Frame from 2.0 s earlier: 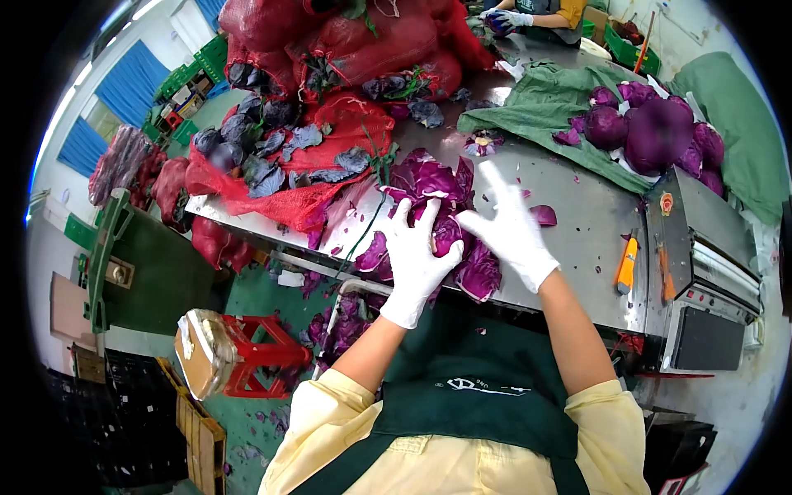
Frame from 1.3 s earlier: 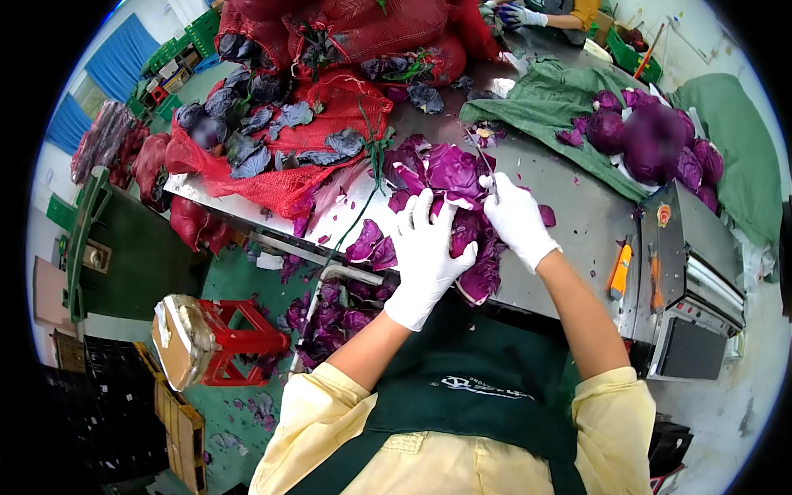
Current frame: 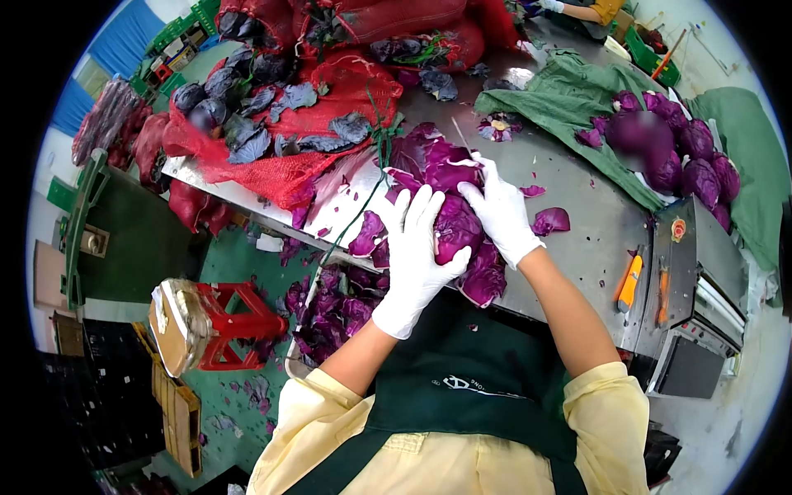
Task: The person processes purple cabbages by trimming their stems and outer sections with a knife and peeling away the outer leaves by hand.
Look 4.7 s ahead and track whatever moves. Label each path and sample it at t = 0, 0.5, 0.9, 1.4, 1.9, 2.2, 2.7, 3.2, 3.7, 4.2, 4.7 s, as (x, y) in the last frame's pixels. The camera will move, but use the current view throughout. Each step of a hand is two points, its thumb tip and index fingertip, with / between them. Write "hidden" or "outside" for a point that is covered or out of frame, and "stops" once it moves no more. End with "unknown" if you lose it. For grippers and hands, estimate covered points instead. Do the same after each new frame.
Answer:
purple cabbage head: (448, 228) (440, 235) (446, 237) (409, 245) (414, 238) (414, 244) (412, 242) (414, 247) (432, 249) (436, 257) (432, 250)
curved knife with wooden handle: (468, 148) (469, 163) (460, 165) (481, 177) (452, 206) (479, 194) (435, 204) (449, 187) (466, 196) (436, 196) (420, 168)
left hand: (456, 251)/(436, 196) (455, 258)/(439, 205) (462, 241)/(459, 208) (412, 257)/(387, 224) (423, 247)/(392, 211) (418, 259)/(389, 219) (422, 254)/(390, 214) (426, 265)/(400, 222) (446, 277)/(443, 230) (447, 292)/(454, 256) (441, 285)/(444, 247)
right hand: (458, 182)/(472, 160) (453, 196)/(478, 169) (452, 189)/(474, 175) (469, 198)/(486, 192) (442, 239)/(459, 222) (469, 217)/(482, 215) (433, 236)/(448, 218) (440, 216)/(452, 186) (483, 222)/(482, 215) (441, 234)/(444, 198) (426, 188)/(441, 182)

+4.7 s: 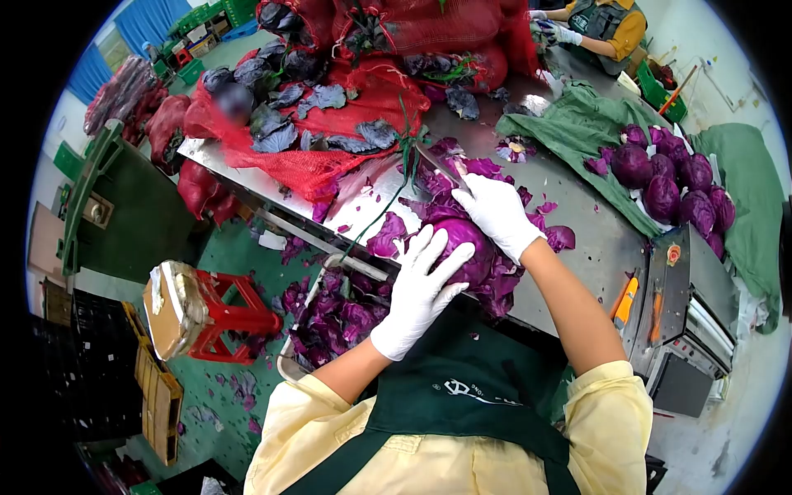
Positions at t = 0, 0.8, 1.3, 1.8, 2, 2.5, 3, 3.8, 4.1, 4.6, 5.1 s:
purple cabbage head: (457, 251) (463, 254) (460, 263) (442, 244) (443, 247) (426, 234) (436, 237) (419, 237) (452, 241) stops
curved knife with wooden handle: (450, 176) (444, 189) (498, 189) (476, 214) (477, 217) (493, 195) (473, 192) (468, 195) (469, 208) (469, 204) (476, 194)
left hand: (460, 285)/(470, 248) (486, 283)/(487, 261) (475, 296)/(478, 273) (456, 267)/(435, 217) (460, 271)/(438, 221) (414, 222)/(396, 197) (418, 242)/(435, 206) (436, 254)/(392, 199) (463, 272)/(443, 206) (461, 281)/(441, 215) (461, 285)/(448, 224)
right hand: (454, 194)/(467, 191) (453, 202)/(464, 200) (493, 202)/(505, 197) (472, 235)/(478, 228) (471, 235)/(478, 228) (495, 212)/(501, 217) (464, 213)/(482, 199) (457, 223)/(463, 203) (467, 229)/(470, 208) (462, 235)/(466, 213) (486, 212)/(491, 213)

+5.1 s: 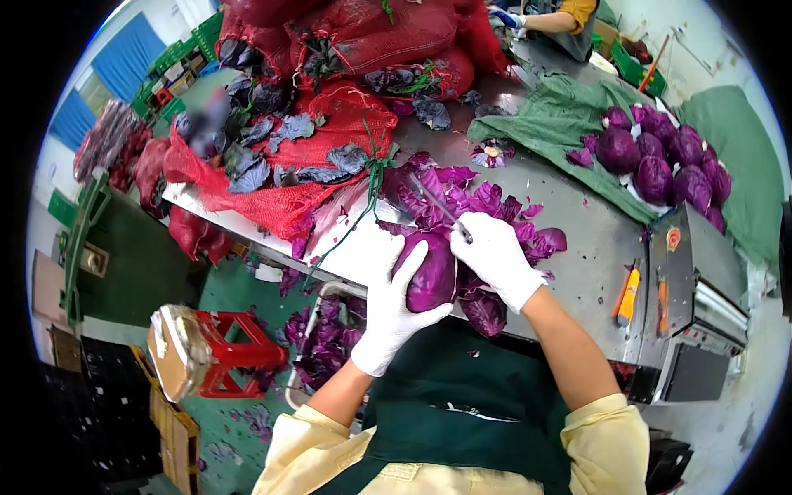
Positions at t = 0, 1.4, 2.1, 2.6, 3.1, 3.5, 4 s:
purple cabbage head: (423, 271) (419, 284) (428, 264) (426, 268) (427, 276) (434, 281) (438, 282)
curved knife with wooden handle: (447, 213) (452, 250) (473, 231) (457, 237) (466, 241) (441, 253) (449, 250)
left hand: (440, 311)/(417, 250) (440, 307)/(402, 260) (439, 296)/(399, 233) (445, 297)/(391, 236) (448, 311)/(404, 248) (447, 309)/(405, 249) (453, 306)/(428, 241)
right hand: (459, 231)/(466, 231) (454, 273)/(450, 253) (457, 258)/(458, 223) (452, 257)/(451, 237) (454, 270)/(451, 231) (442, 282)/(435, 245) (467, 271)/(460, 248)

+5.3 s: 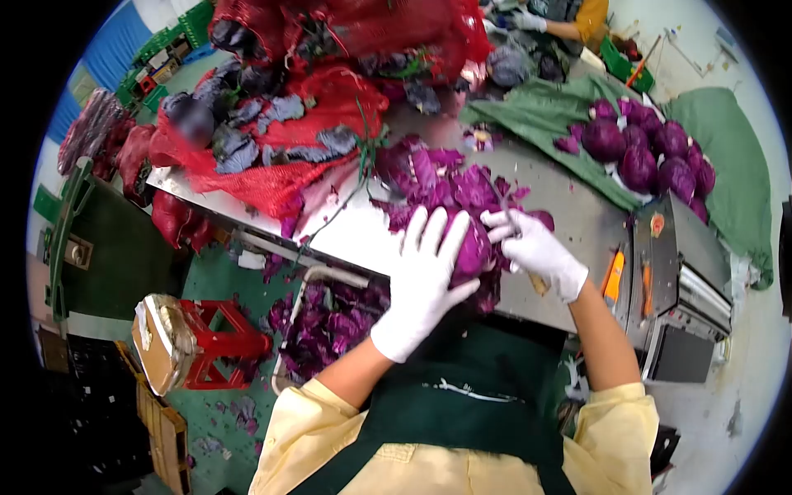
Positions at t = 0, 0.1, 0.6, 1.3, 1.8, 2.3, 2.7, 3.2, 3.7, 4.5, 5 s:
purple cabbage head: (457, 246) (453, 243) (462, 239) (442, 243) (429, 242) (409, 237) (411, 236) (399, 238) (365, 246) (374, 253) (413, 275)
curved knife with wooden handle: (510, 218) (511, 216) (482, 198) (481, 192) (451, 184) (436, 205) (438, 191) (458, 184) (459, 212) (401, 216) (448, 205)
left hand: (464, 278)/(459, 210) (459, 274)/(450, 206) (472, 280)/(472, 214) (448, 281)/(444, 219) (434, 279)/(409, 215) (422, 261)/(386, 205) (419, 264)/(383, 209) (405, 254)/(372, 202) (371, 260)/(332, 218) (346, 245)/(355, 230) (365, 240)/(401, 232)
right hand: (504, 240)/(485, 216) (486, 235)/(481, 218) (491, 241)/(483, 213) (468, 223)/(468, 192) (467, 195)/(470, 193) (433, 235)/(436, 199) (463, 197)/(455, 181) (461, 202)/(463, 174) (435, 235)/(431, 214) (412, 246)/(408, 214) (434, 246)/(441, 236)

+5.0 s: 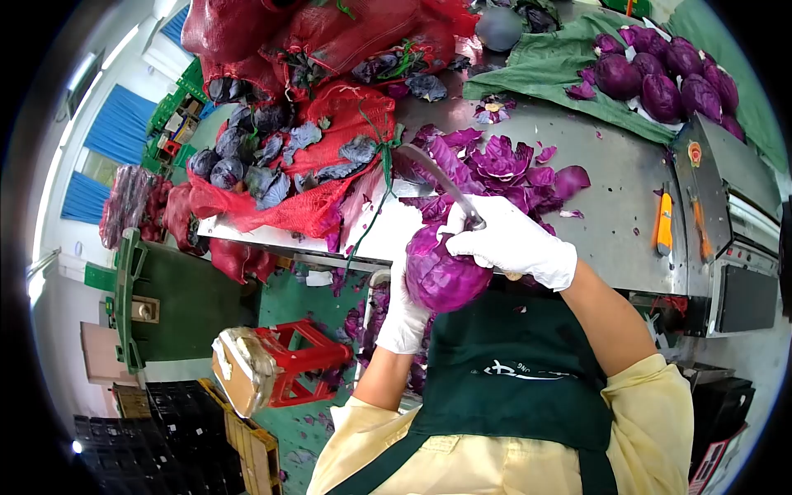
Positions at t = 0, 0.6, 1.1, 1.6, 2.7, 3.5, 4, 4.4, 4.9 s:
purple cabbage head: (447, 267) (476, 238) (487, 205) (584, 81) (630, 40) stops
curved knife with wooden handle: (455, 194) (544, 210) (622, 205) (648, 233) (652, 237) (515, 176) (363, 294) (372, 186) (372, 147)
pile of loose purple cabbage leaves: (495, 176) (495, 176) (495, 176) (495, 176) (495, 176) (477, 204) (362, 322) (370, 327) (370, 327)
left hand: (398, 244)/(433, 228) (415, 228)/(431, 210) (450, 196)/(505, 188) (563, 42)/(580, 69) (635, 81)/(625, 59) (480, 215)/(462, 167) (359, 341)/(340, 309) (281, 230)/(270, 198) (275, 217)/(274, 204)
right hand: (452, 236)/(456, 226) (527, 210)/(508, 209) (607, 207)/(595, 203) (634, 243)/(626, 233) (635, 248)/(628, 237) (520, 200)/(514, 173) (390, 308)/(366, 295) (391, 198)/(372, 179) (374, 173)/(352, 150)

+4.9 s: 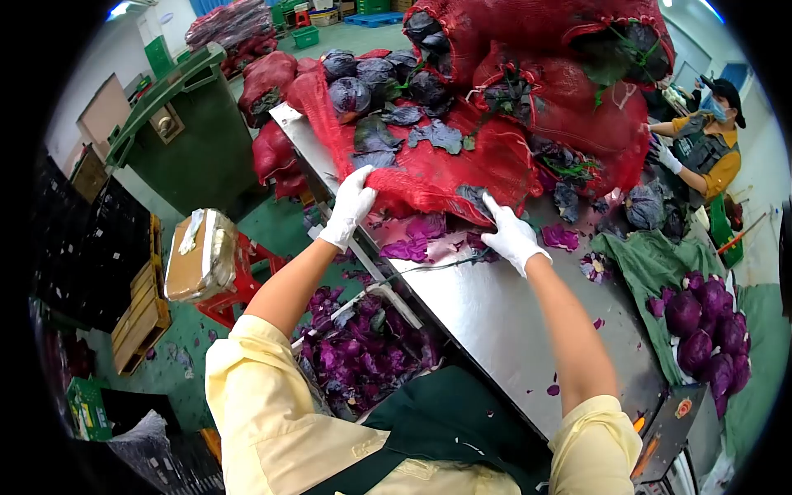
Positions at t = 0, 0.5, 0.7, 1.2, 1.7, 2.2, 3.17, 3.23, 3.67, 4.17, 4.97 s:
curved knife with wooden handle: (515, 223) (535, 195) (528, 209) (516, 224) (525, 225) (660, 102) (633, 55) (633, 57) (670, 66) (641, 156) (656, 82)
slack red mesh sack: (427, 167) (435, 160) (430, 181) (416, 191) (422, 191) (431, 181) stops
full red mesh sack of cabbages: (575, 22) (575, 22) (575, 22) (575, 22) (575, 22) (575, 22) (575, 22) (575, 22) (575, 22) (575, 22) outside
left hand: (375, 185)/(383, 172) (425, 174)/(431, 144) (398, 201)/(371, 156) (353, 187)/(353, 181) (364, 176)/(353, 165) (393, 143)/(384, 118) (473, 257)/(472, 228) (473, 257)/(471, 228) (475, 258)/(470, 226) (477, 259)/(470, 225) (543, 50)/(530, 69)
right hand: (488, 237)/(487, 199) (512, 203)/(516, 202) (509, 219)/(510, 218) (500, 230)/(505, 232) (522, 239)/(525, 233) (663, 119)/(648, 132) (633, 76)/(633, 94) (625, 100)/(626, 119) (663, 87)/(665, 94) (657, 166)/(654, 173) (640, 59)/(634, 41)

